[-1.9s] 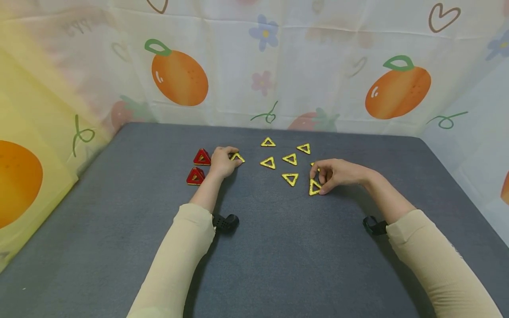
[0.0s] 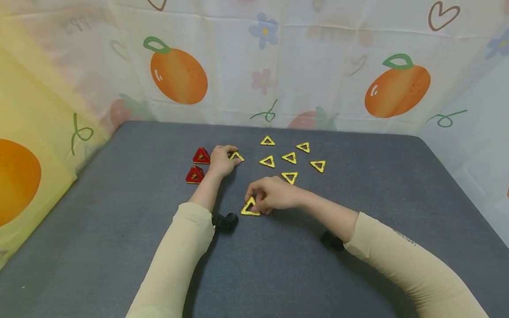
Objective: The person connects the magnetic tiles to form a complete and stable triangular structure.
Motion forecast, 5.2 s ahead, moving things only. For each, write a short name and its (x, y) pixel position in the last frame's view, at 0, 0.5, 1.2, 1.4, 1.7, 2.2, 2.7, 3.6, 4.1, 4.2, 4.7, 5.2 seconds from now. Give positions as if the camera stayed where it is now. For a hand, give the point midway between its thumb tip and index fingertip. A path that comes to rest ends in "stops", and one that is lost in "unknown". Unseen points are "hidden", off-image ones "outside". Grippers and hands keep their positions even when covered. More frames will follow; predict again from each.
yellow and red triangular magnetic tile: (236, 157) (236, 157) (236, 157) (236, 157) (239, 158) (239, 180) (239, 200) (245, 204) stops
left hand: (235, 154) (235, 154) (234, 154) (234, 153) (235, 153) (237, 176) (237, 196) (243, 206) stops
right hand: (244, 206) (245, 205) (248, 207) (248, 207) (248, 207) (248, 207) (249, 207) (250, 207) (250, 207) (249, 207) (256, 190) (296, 157)

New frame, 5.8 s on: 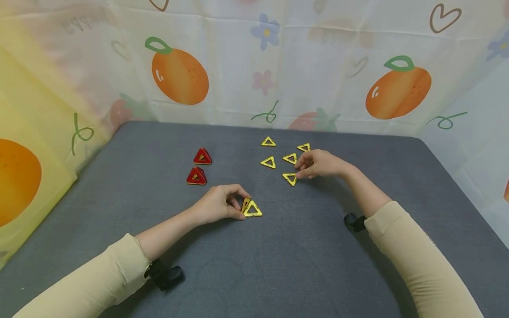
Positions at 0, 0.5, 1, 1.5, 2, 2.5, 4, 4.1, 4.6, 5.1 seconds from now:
yellow and red triangular magnetic tile: (290, 178) (291, 178) (292, 178) (289, 179) (279, 183) (269, 194) (258, 204) stops
right hand: (291, 172) (287, 178) (288, 180) (285, 176) (277, 178) (267, 187) (254, 205) stops

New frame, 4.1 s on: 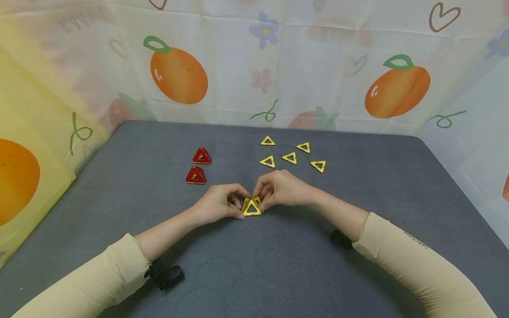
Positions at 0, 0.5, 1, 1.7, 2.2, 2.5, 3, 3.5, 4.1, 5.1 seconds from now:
right hand: (252, 204) (251, 203) (250, 204) (250, 203) (254, 194) (261, 171) (267, 157) (266, 159) (264, 159) (265, 164)

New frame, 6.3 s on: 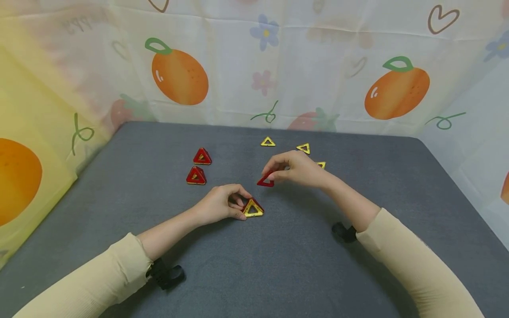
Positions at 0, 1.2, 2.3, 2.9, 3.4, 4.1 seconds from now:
yellow and red triangular magnetic tile: (266, 180) (254, 208) stops
right hand: (262, 178) (250, 205) (252, 207) stops

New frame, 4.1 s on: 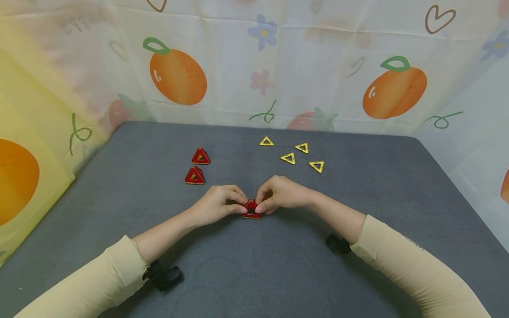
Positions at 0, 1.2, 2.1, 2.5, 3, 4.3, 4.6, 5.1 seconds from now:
yellow and red triangular magnetic tile: (251, 214) (203, 200) (184, 206) stops
yellow and red triangular magnetic tile: (247, 207) (198, 193) (180, 199) stops
yellow and red triangular magnetic tile: (255, 206) (207, 192) (188, 198) stops
yellow and red triangular magnetic tile: (251, 211) (203, 198) (184, 203) stops
left hand: (244, 209) (196, 194) (178, 200) (178, 201) (174, 197) (201, 155) (225, 154) (252, 139)
right hand: (253, 210) (205, 196) (185, 201) (186, 202) (188, 200) (312, 159) (313, 163) (313, 165)

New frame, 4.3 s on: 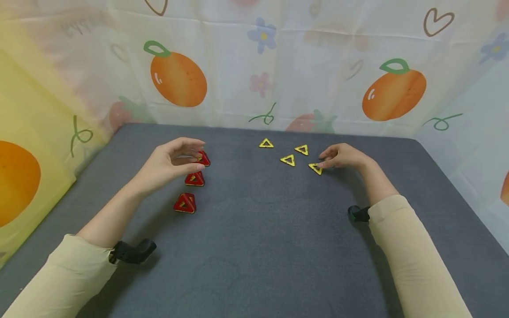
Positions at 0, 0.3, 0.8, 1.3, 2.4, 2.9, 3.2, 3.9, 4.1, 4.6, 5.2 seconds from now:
yellow and red triangular magnetic tile: (317, 168) (317, 168) (317, 167) (316, 167) (317, 167) (318, 167) (321, 169) (312, 175) (300, 186) (285, 210) (280, 211)
left hand: (201, 156) (224, 156) (252, 141) (255, 138) (263, 140) stops
right hand: (312, 161) (313, 165) (313, 167) (313, 167) (313, 167) (314, 168) (317, 168) (306, 171) (294, 179) (279, 203) (275, 205)

